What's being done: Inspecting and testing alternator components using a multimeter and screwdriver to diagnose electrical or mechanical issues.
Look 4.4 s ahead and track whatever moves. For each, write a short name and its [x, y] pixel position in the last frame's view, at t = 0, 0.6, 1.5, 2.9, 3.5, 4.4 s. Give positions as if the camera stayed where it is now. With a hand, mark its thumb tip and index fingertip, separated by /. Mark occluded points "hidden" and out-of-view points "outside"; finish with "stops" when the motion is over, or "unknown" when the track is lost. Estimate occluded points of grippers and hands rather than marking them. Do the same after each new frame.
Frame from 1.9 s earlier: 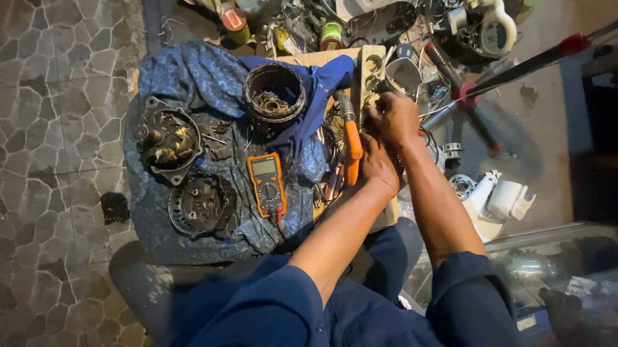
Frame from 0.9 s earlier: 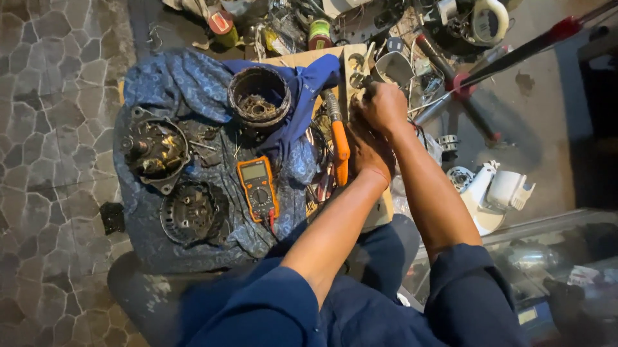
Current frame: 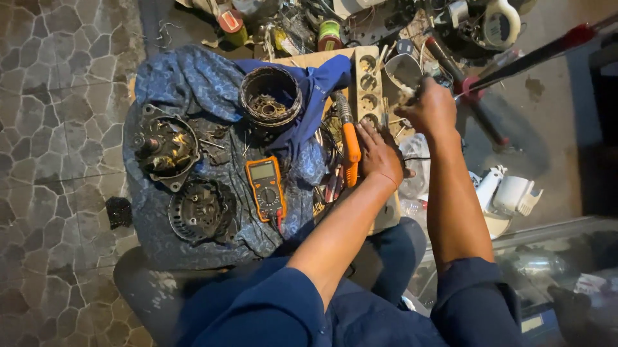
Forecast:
black power plug: [412, 98] [379, 101] [371, 103] [367, 107] stops
orange soldering gun: [351, 141] [351, 141] [351, 141] [337, 160] [346, 157] [343, 154]
left hand: [381, 147]/[371, 127] [395, 151]/[379, 123] [392, 159]/[376, 137] [279, 296]/[280, 263] [319, 182]/[324, 173] [336, 129]/[321, 105]
right hand: [398, 112]/[421, 96] [386, 105]/[387, 99] [373, 103]/[375, 102] [336, 168]/[348, 157] [340, 162]/[355, 150] [348, 161]/[357, 146]

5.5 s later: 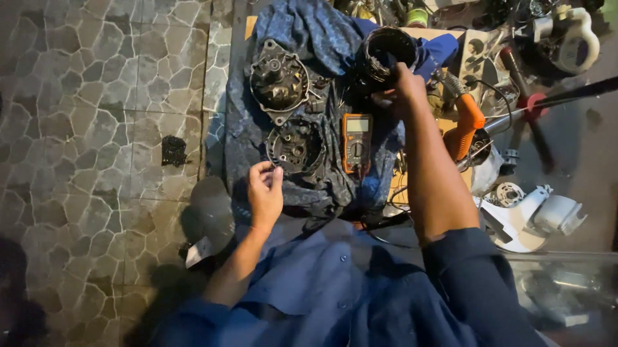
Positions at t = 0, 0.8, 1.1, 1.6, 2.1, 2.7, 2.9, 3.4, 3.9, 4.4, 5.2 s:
alternator stator ring with windings: [388, 58] [416, 79] [450, 105] [447, 144] [409, 145] [318, 158] [313, 156] [310, 161] [312, 161] [316, 165] [304, 169]
black slotted alternator end cover: [295, 147] [294, 152] [317, 111] [352, 51] [360, 70] stops
left hand: [280, 173]/[270, 166] [280, 167]/[278, 160] [298, 133]/[287, 117] [350, 74]/[330, 74] [331, 92]/[328, 99] [313, 174]/[293, 162] [319, 176]/[288, 169] [302, 183]/[279, 166] [299, 167]/[284, 144] [299, 167]/[294, 151] [288, 173]/[280, 155]
right hand: [398, 66]/[389, 75] [423, 105]/[434, 97] [455, 143]/[465, 126] [446, 189]/[448, 176] [419, 169]/[429, 156] [341, 168]/[347, 148] [335, 170]/[343, 154] [318, 182]/[331, 184] [317, 179]/[323, 168] [332, 177]/[343, 170] [349, 158]/[377, 129]

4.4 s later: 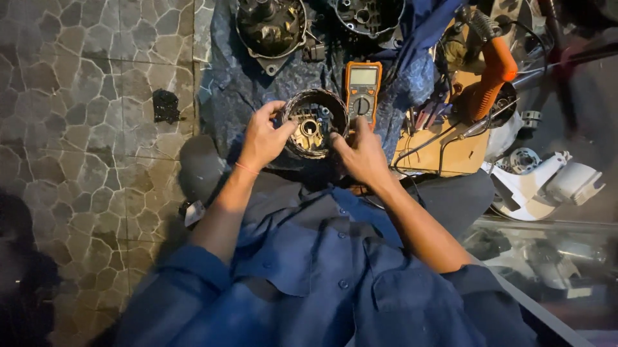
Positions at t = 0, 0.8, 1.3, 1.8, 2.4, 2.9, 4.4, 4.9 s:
alternator stator ring with windings: [314, 123] [301, 127] [302, 127] [299, 133] [301, 132] [309, 129] stops
orange multimeter: [363, 93] [372, 88] [429, 24] [341, 60] [353, 64] stops
patterned blue-grey cloth: [309, 74] [309, 74] [309, 74] [309, 74] [309, 74] [309, 74] [296, 79] [294, 82]
left hand: [296, 125]/[290, 107] [282, 131]/[274, 111] [281, 131]/[274, 112] [286, 138]/[277, 117] [287, 135]/[277, 114] [292, 133]/[282, 112] [294, 137]/[283, 114] [294, 138]/[283, 114]
right hand: [332, 137]/[345, 130] [351, 116]/[386, 82] [418, 49]/[437, 25] [330, 100]/[346, 63] [364, 164]/[378, 154] [393, 112]/[426, 78] [344, 102]/[338, 85] [365, 128]/[370, 91]

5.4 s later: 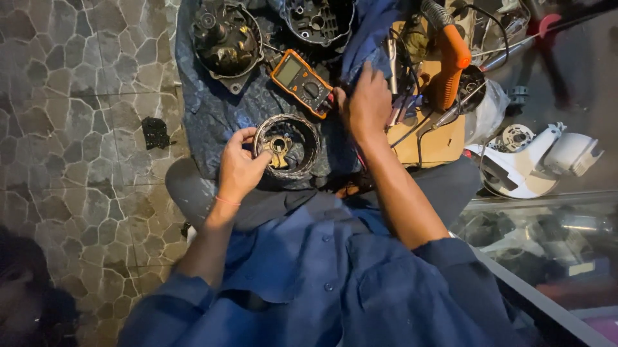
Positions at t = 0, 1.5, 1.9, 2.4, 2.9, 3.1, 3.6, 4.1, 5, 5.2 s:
alternator stator ring with windings: [287, 147] [286, 148] [286, 147] [287, 150] [287, 149] [286, 148] [273, 136] [270, 140] [264, 126] [264, 126]
plain blue cloth: [374, 26] [375, 28] [363, 34] [367, 35] [359, 39] [358, 40] [360, 40] [360, 40] [380, 9] [381, 13]
patterned blue-grey cloth: [265, 101] [265, 103] [259, 104] [262, 103] [259, 102] [259, 103] [253, 96] stops
left hand: [267, 153]/[258, 132] [267, 153]/[259, 133] [270, 155]/[258, 134] [270, 158]/[258, 135] [270, 157]/[258, 134] [269, 156]/[257, 134] [252, 145]/[242, 124] [246, 150]/[237, 124] [334, 50]/[332, 47] [331, 70]/[341, 66]
right hand: [340, 89]/[369, 62] [361, 82]/[380, 63] [324, 106]/[336, 75] [355, 145]/[346, 135] [324, 133]/[327, 91] [329, 139]/[323, 96] [345, 141]/[344, 122] [336, 98]/[349, 67] [375, 101]/[381, 71] [366, 104]/[372, 67]

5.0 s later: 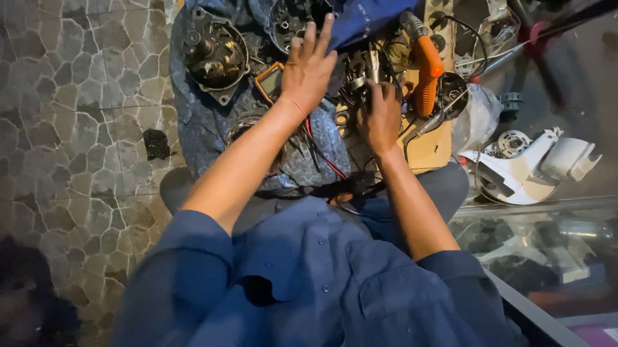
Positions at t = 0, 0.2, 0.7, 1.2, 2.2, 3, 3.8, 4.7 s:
plain blue cloth: [367, 18] [369, 22] [366, 23] [365, 24] [366, 22] [368, 20] [368, 30] [347, 45]
metal tweezers: hidden hidden hidden hidden [346, 109] [380, 102] [385, 125] [378, 145]
left hand: [324, 59]/[322, 56] [322, 78]/[332, 74] [331, 94]/[326, 68] [326, 72]/[324, 72] [329, 72]/[324, 70] [362, 84]/[363, 67] [363, 105]/[358, 79] outside
right hand: [364, 108]/[368, 78] [357, 111]/[360, 74] [356, 102]/[360, 78] [350, 102]/[345, 88] [365, 116]/[361, 113] [394, 134]/[395, 126] [407, 118]/[389, 132] [377, 159]/[363, 168]

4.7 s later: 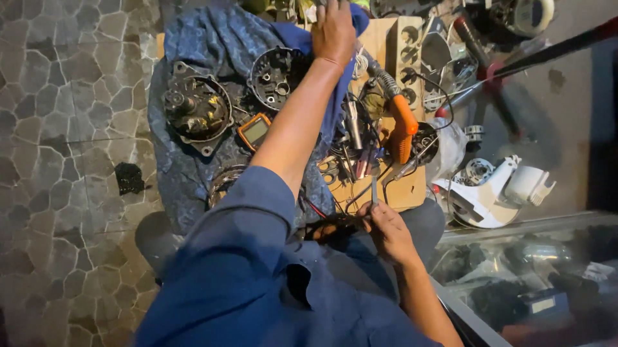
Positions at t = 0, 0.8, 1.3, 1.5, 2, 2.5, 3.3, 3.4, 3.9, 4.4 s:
alternator stator ring with windings: [228, 185] [228, 185] [263, 202] [266, 198] [255, 212] [259, 211] [257, 210] [255, 209] [255, 223] [257, 220]
plain blue cloth: [340, 82] [360, 114] stops
metal tweezers: [374, 193] [366, 189] [323, 208] [318, 211] [304, 214] [295, 212] [291, 207] [291, 209] [292, 220] [282, 224]
left hand: [344, 19]/[345, 7] [324, 106]/[331, 78] [260, 222]/[233, 200] [253, 214]/[232, 192] [241, 223]/[225, 199] [243, 203]/[234, 190] [260, 226]/[223, 192] [258, 227]/[221, 192] [250, 227]/[234, 187] [252, 215]/[248, 182]
right hand: [373, 208]/[359, 214] [352, 203]/[347, 196] [313, 209]/[311, 202] [315, 213]/[317, 203] [304, 218]/[310, 204] [297, 216]/[303, 211] [293, 210]/[298, 205] [291, 212]/[297, 207] [295, 225]/[303, 218] [292, 230]/[304, 231]

